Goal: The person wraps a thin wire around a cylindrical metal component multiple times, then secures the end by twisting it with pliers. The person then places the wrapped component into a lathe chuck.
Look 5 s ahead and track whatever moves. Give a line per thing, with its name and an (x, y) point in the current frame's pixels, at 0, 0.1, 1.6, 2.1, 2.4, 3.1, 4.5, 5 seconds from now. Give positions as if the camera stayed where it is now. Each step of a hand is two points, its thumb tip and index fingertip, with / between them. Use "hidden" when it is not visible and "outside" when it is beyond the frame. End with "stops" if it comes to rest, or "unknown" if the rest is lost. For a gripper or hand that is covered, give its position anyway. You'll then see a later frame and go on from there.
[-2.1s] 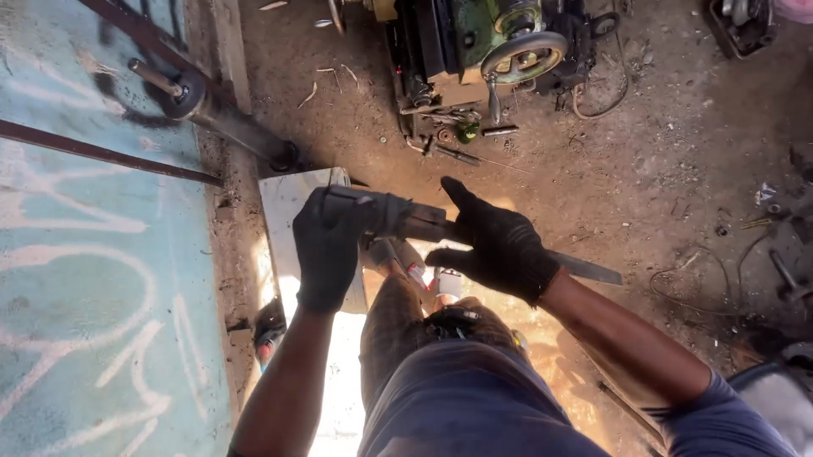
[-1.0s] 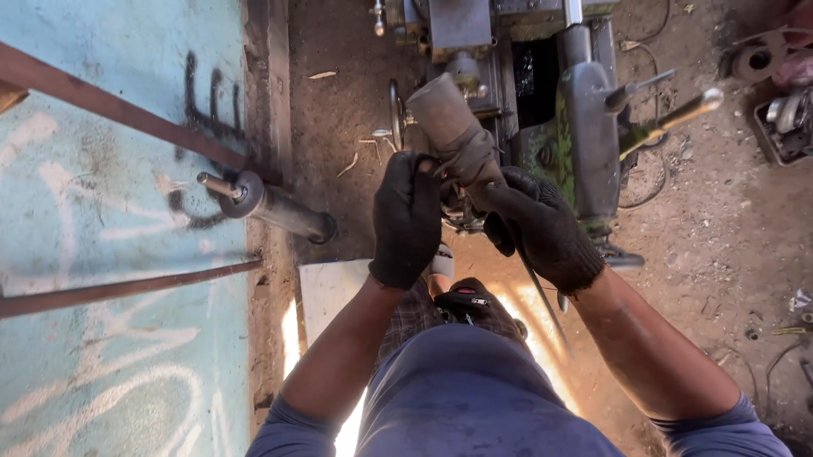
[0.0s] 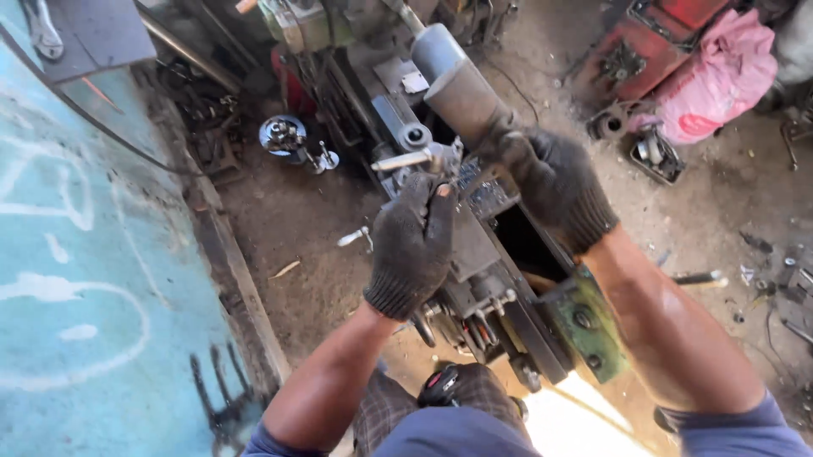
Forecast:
cylindrical metal component on a long flat bar: (476, 114) (462, 105) hidden hidden hidden outside outside outside
grey rubber strip: (476, 159) (459, 160) (417, 203) outside outside outside outside outside
left hand: (438, 187)/(440, 204) (433, 168)/(440, 190) (173, 107)/(175, 121) outside outside outside outside outside

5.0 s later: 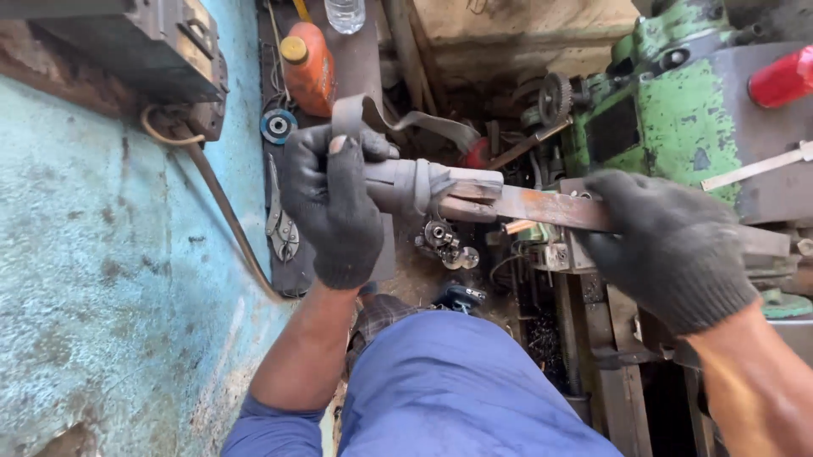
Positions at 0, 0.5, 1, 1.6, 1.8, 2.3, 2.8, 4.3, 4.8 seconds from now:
cylindrical metal component on a long flat bar: (438, 190) (486, 208) (576, 145) (528, 154) (544, 146) (527, 144) (509, 143) (494, 219) (450, 283)
grey rubber strip: (400, 121) (429, 137) (389, 208) (502, 297) (518, 188) (539, 211) (534, 199) (506, 252) (471, 230)
left hand: (339, 138)/(355, 148) (431, 139)/(438, 147) (390, 119)/(389, 140) (547, 204)/(525, 187) (512, 199)/(515, 186) (535, 209)/(520, 192) (523, 198)/(502, 188) (509, 225)/(517, 237) (477, 186)/(475, 191)
right hand: (575, 213)/(587, 193) (522, 259)/(544, 199) (589, 226)/(573, 247) (565, 206)/(555, 173) (561, 213)/(581, 159) (543, 204)/(553, 161) (543, 194)/(537, 178) (540, 260)/(555, 226) (495, 318)/(515, 293)

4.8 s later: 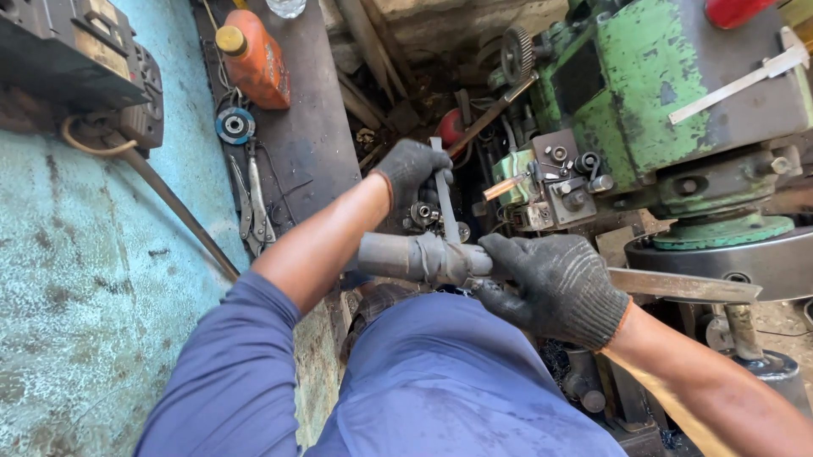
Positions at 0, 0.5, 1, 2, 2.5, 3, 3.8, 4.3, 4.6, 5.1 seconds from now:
cylindrical metal component on a long flat bar: (426, 259) (407, 264) (503, 105) (479, 79) (484, 70) (414, 178) (403, 286) (435, 144) (480, 132) (486, 138)
grey rubber strip: (446, 203) (467, 193) (521, 145) (475, 174) (465, 179) (466, 188) (427, 213) (496, 176) (509, 198) (509, 209)
left hand: (449, 159)/(447, 164) (497, 134)/(483, 124) (558, 171)/(537, 200) (437, 225)/(452, 219) (403, 207)/(427, 215) (437, 167)/(447, 200) (430, 134)/(408, 158) (548, 230)/(554, 216) (508, 249)/(495, 236) (504, 242)/(503, 232)
right hand: (476, 287)/(492, 259) (453, 291)/(473, 273) (538, 168)/(540, 197) (513, 137)/(529, 140) (525, 134)/(539, 135) (450, 225)/(501, 164) (449, 319)/(460, 258) (471, 210)/(473, 215) (524, 189)/(512, 185) (527, 183)/(531, 220)

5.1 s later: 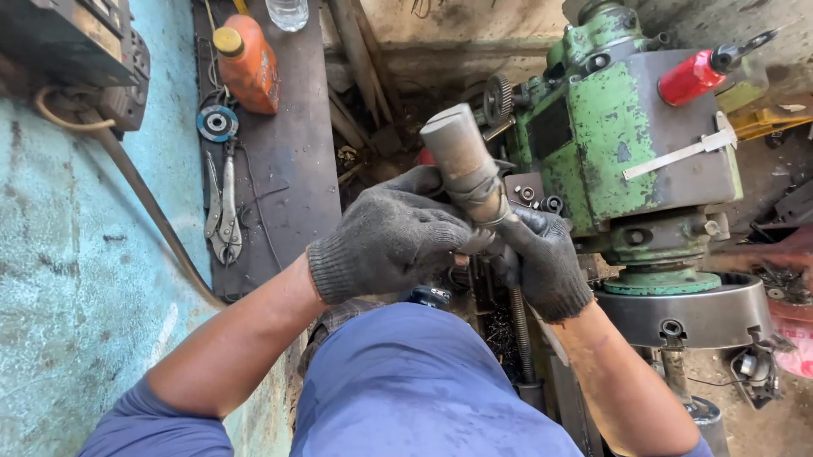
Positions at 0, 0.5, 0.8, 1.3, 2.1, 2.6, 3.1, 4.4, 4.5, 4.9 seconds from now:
cylindrical metal component on a long flat bar: (467, 165) (492, 137) (454, 176) (456, 203) (437, 222) (409, 289) (425, 206) (445, 117) (432, 138) (404, 168)
grey rubber strip: (483, 231) (502, 193) (465, 220) (477, 241) (477, 237) (441, 253) (489, 235) (481, 147) (462, 168) (440, 190)
left hand: (477, 257)/(476, 249) (428, 227)/(437, 250) (437, 192)/(427, 242) (436, 218)/(450, 271) (453, 244)/(451, 248) (456, 202)/(436, 214) (492, 252)/(480, 265) (339, 114)/(336, 82) (278, 153)/(279, 144) (256, 183)/(258, 189)
right hand: (500, 211)/(501, 246) (505, 189)/(514, 191) (480, 230)/(498, 198) (478, 241)/(507, 200) (466, 257)/(506, 208) (442, 327)/(469, 263) (480, 264)/(497, 244) (492, 151)/(494, 187) (475, 172)/(484, 205) (443, 194)/(473, 218)

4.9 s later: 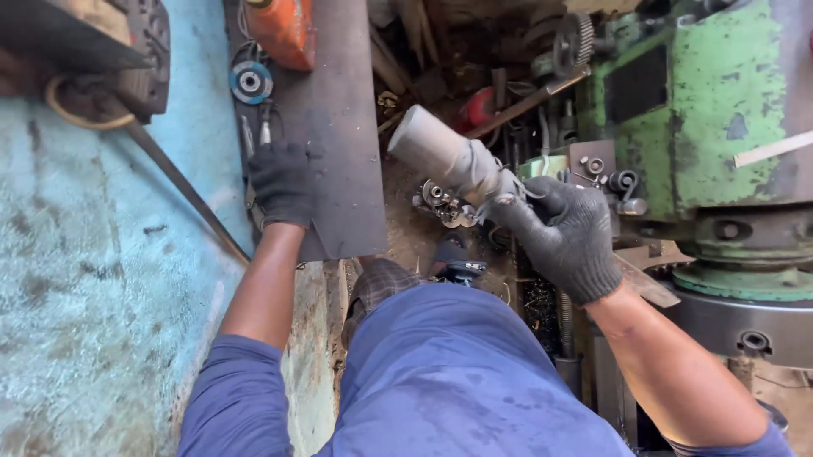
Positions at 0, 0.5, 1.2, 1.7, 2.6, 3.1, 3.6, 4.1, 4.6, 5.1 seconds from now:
cylindrical metal component on a long flat bar: (457, 163) (438, 218) (501, 249) (526, 238) (552, 61) (478, 191) (542, 118) (442, 246) (532, 158) (536, 154)
grey rubber strip: (498, 190) (483, 224) (509, 251) (528, 241) (578, 109) (525, 228) (570, 155) (481, 264) (571, 203) (566, 192)
thin dark wire: hidden (412, 183) (503, 214) (505, 200) (507, 165) (533, 171) (561, 178) (505, 210) (499, 209) (560, 190)
left hand: (294, 152)/(296, 158) (380, 182)/(398, 177) (504, 233)/(482, 220) (515, 214)/(490, 212) (448, 223)/(456, 225) (431, 156)/(433, 104) (519, 272)/(502, 274) (520, 133)/(503, 123) (458, 224)/(449, 232) (519, 266)/(500, 274)
right hand: (502, 196)/(534, 225) (477, 246)/(509, 183) (495, 267)/(533, 201) (511, 238)/(526, 195) (604, 107)/(601, 95) (545, 233)/(547, 198) (586, 156)/(594, 131) (504, 276)/(493, 238) (590, 210)/(596, 172) (586, 201)/(595, 169)

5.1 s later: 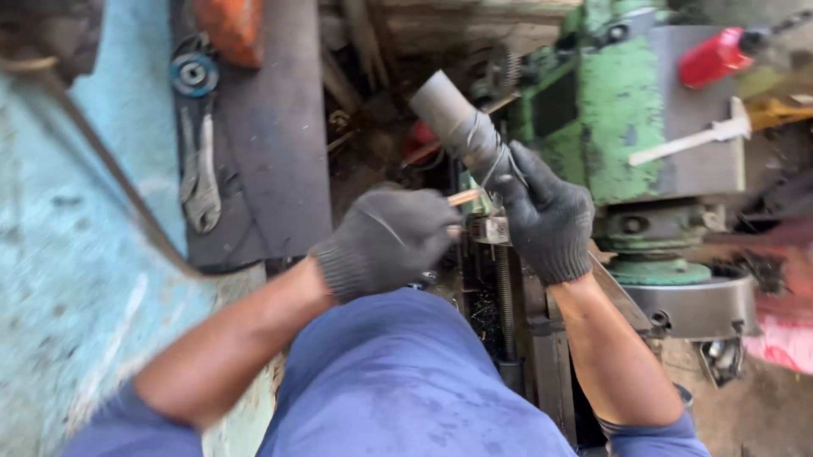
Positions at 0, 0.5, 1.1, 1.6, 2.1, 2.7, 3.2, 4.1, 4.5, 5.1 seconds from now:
cylindrical metal component on a long flat bar: (465, 131) (400, 224) (484, 134) (463, 227) (420, 162) (450, 135) (453, 132) (422, 168) (497, 152) (405, 142)
grey rubber strip: (492, 165) (433, 239) (512, 178) (479, 181) (451, 183) (477, 166) (477, 166) (503, 180) (515, 187) hidden
thin dark wire: (489, 171) (444, 229) (435, 208) (458, 231) (464, 201) (453, 215) (471, 219) (473, 226) (524, 196) hidden
left hand: (453, 231)/(436, 239) (489, 115)/(460, 113) (402, 215)/(407, 216) (446, 204)/(436, 213) (454, 233)/(441, 229) (421, 240)/(430, 240) (441, 280)/(445, 290) (471, 225)/(455, 221) (454, 201)/(455, 193) (527, 183)/(495, 191)
right hand: (508, 173)/(514, 144) (460, 255)/(451, 219) (532, 188)/(529, 157) (450, 241)/(458, 210) (477, 193)/(476, 216) (497, 170)/(495, 204) (488, 167)/(493, 196) (470, 230)/(485, 177) (510, 204)/(533, 184) (458, 213)/(503, 223)

